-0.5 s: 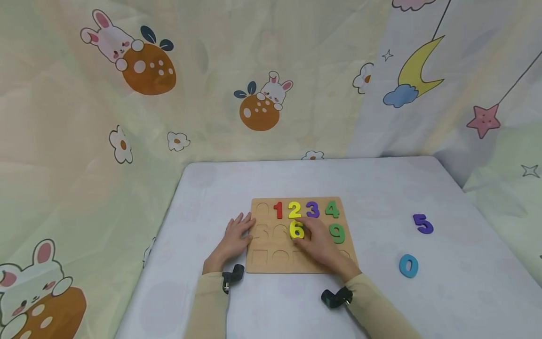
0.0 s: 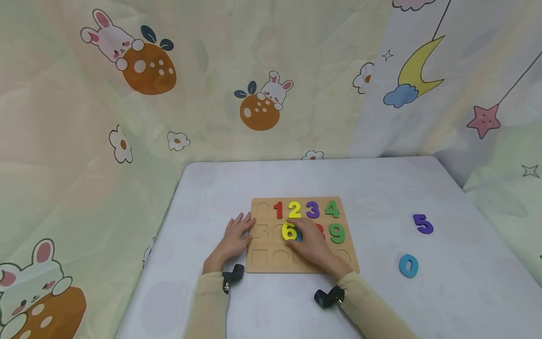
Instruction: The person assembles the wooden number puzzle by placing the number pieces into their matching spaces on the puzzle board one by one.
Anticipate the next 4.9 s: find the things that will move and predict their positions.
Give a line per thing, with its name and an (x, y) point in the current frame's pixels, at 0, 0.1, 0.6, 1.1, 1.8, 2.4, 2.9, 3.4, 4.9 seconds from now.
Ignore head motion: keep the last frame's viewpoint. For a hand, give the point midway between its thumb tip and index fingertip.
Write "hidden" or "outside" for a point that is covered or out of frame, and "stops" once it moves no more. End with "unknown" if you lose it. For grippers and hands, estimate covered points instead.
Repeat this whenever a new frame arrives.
right hand: (288, 233) (286, 233) (281, 234) (280, 233) (280, 233) (281, 232) (288, 228) (318, 220) (415, 215)

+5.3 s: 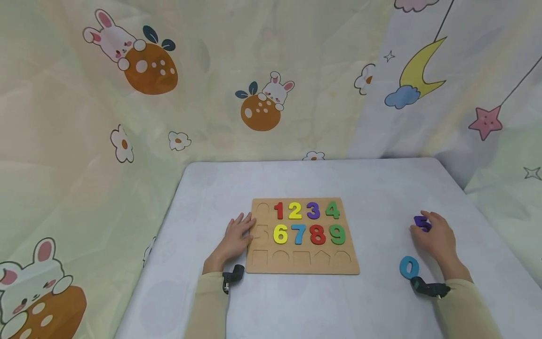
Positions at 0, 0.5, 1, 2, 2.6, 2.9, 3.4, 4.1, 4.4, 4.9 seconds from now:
purple wooden number 5: (422, 223) (421, 224) (419, 226) (408, 227) (385, 219) (364, 218) (337, 221) (311, 222) (300, 224) (284, 227)
right hand: (423, 220) (422, 223) (422, 224) (412, 226) (388, 220) (367, 218) (338, 219) (310, 223) (300, 225) (282, 228)

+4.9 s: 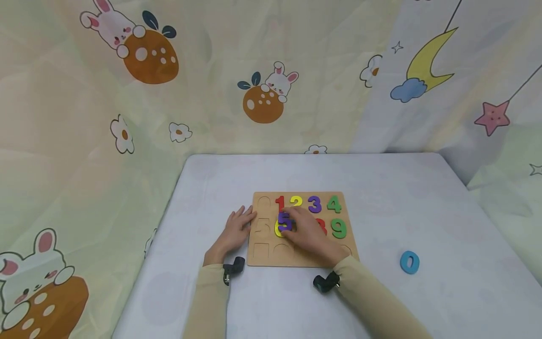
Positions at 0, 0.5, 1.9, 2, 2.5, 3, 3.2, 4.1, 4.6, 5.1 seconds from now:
purple wooden number 5: (285, 221) (268, 225) (262, 227) stops
right hand: (283, 223) (266, 224) (261, 228) (262, 227) (262, 227) (267, 224) (279, 220) (346, 214) (370, 217) (391, 223)

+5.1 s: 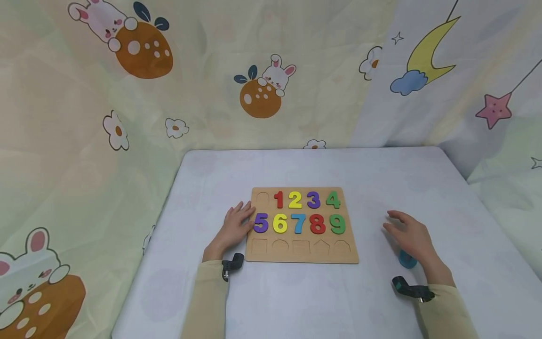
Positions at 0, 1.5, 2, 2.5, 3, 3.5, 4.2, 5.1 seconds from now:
blue wooden number 0: (407, 259) (409, 255) (409, 249) (403, 244) (383, 234) (365, 223) (347, 206) (314, 203)
right hand: (390, 219) (410, 254) (414, 249) (409, 243) (388, 233) (370, 222) (349, 205) (314, 203)

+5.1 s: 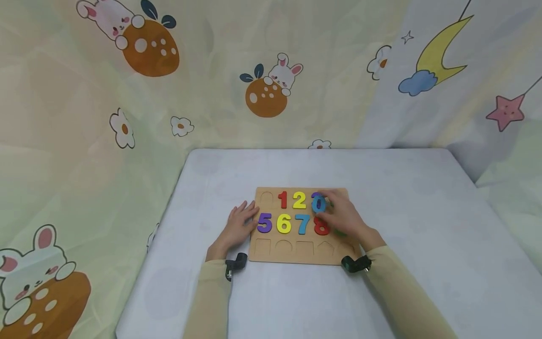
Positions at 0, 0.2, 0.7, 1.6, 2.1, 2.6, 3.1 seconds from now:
blue wooden number 0: (318, 204) (313, 205) (302, 201) (278, 206) (273, 204) (269, 200) (266, 200)
right hand: (319, 204) (313, 204) (302, 200) (277, 205) (272, 203) (268, 199) (266, 199)

